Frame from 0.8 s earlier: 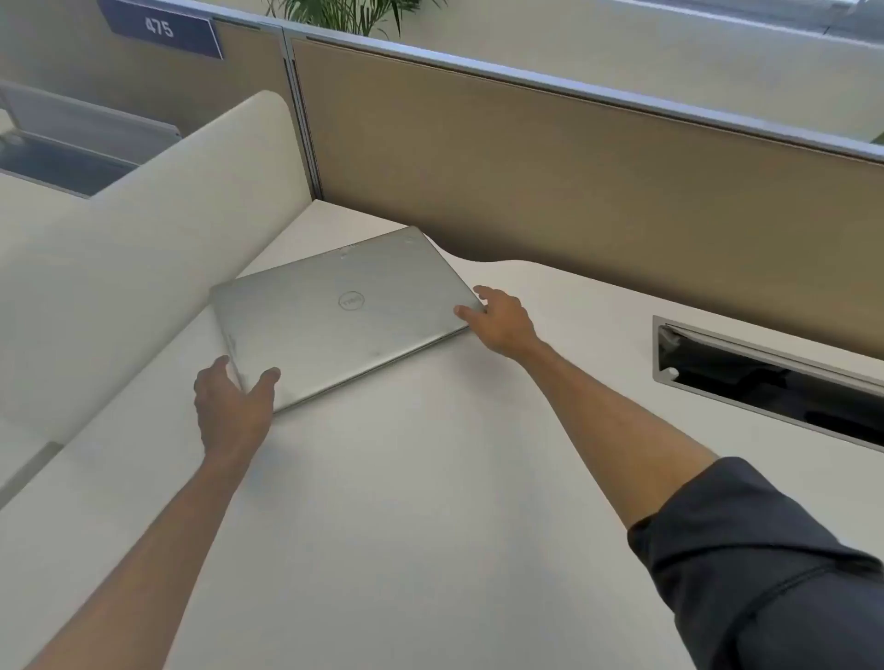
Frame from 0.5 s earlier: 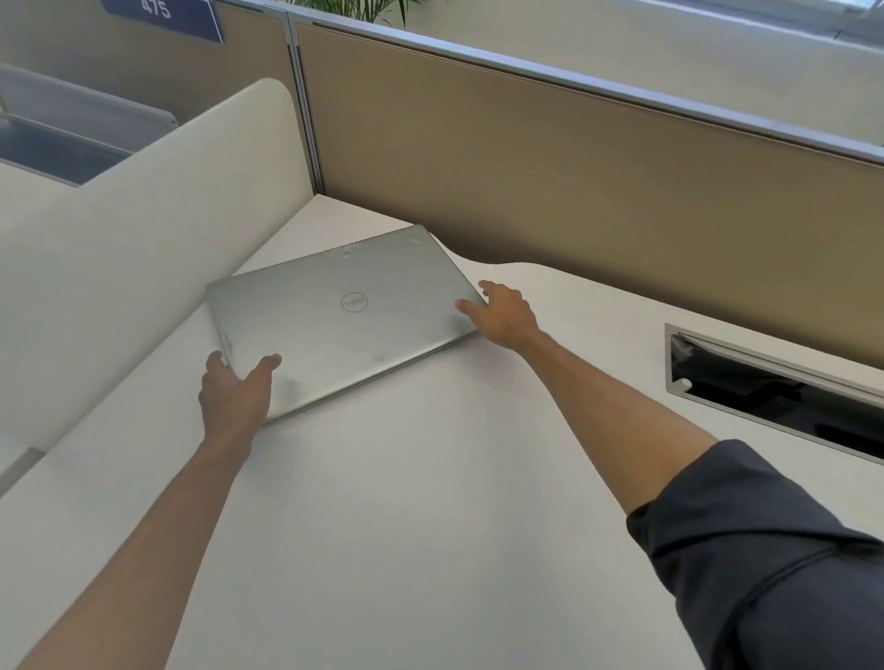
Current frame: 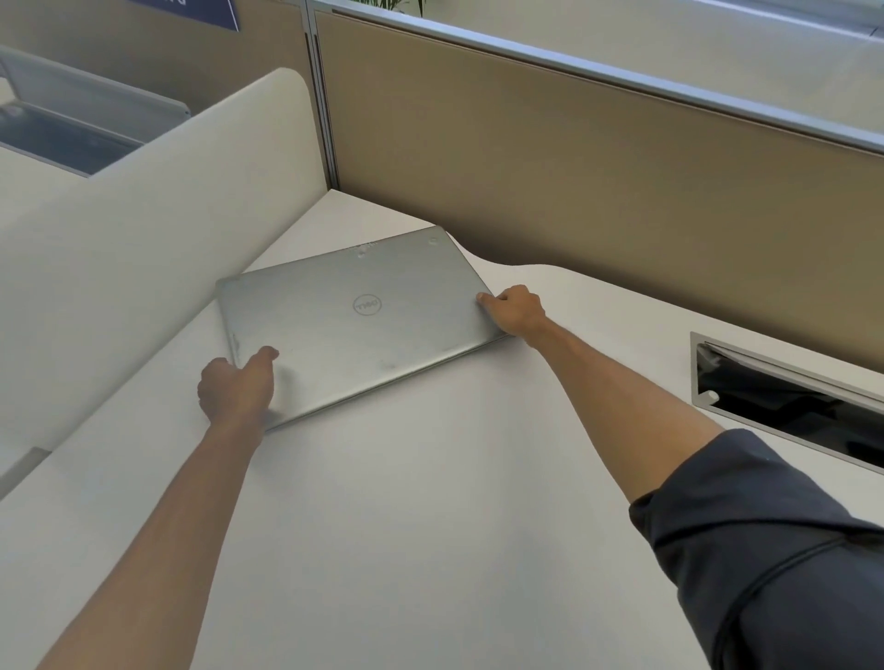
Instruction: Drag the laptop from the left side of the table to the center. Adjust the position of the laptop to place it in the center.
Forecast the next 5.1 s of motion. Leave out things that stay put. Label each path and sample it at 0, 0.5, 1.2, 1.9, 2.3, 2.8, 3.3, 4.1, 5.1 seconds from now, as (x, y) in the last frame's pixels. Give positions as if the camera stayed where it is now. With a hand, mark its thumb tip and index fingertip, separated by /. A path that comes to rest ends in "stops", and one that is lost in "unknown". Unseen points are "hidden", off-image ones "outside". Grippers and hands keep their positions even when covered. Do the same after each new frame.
silver Dell laptop: (365, 315) (380, 337) (428, 405) (514, 515) (564, 585) outside outside outside outside
left hand: (271, 347)/(242, 368) (291, 370)/(272, 403) (329, 453)/(310, 469) (384, 561)/(368, 562) (429, 629)/(403, 623) outside outside outside outside/(439, 634)
right hand: (481, 295)/(504, 312) (491, 305)/(505, 328) (554, 376)/(558, 391) (666, 499)/(662, 517) (730, 575)/(721, 595) (811, 669)/outside outside outside outside

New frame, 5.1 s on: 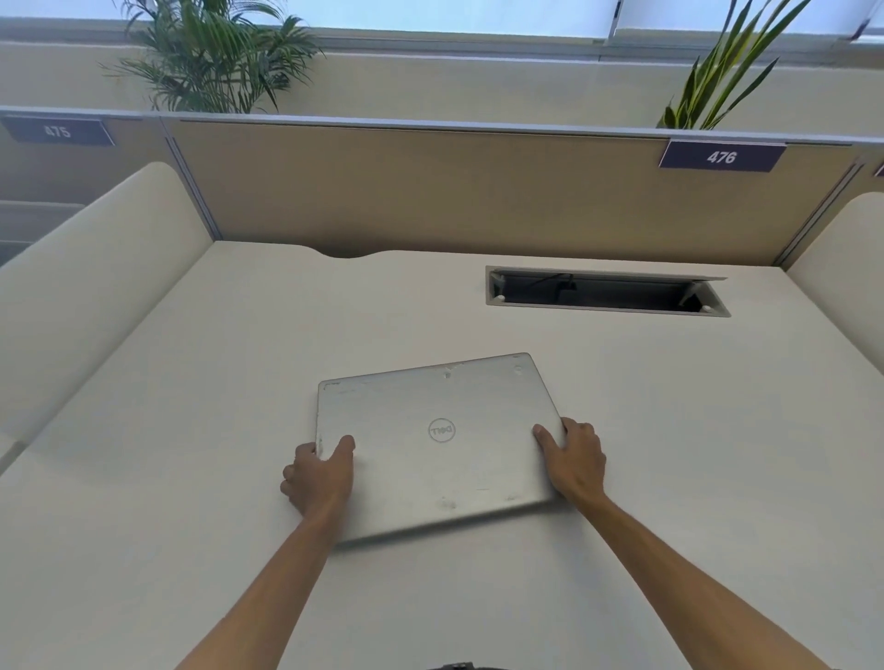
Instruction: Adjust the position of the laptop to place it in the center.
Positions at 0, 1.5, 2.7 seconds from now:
silver Dell laptop: (441, 441) (471, 432) (471, 422)
left hand: (347, 442)/(321, 450) (377, 435)/(357, 420) (391, 496)/(354, 433)
right hand: (540, 429)/(559, 428) (554, 460)/(597, 441) (529, 506)/(591, 444)

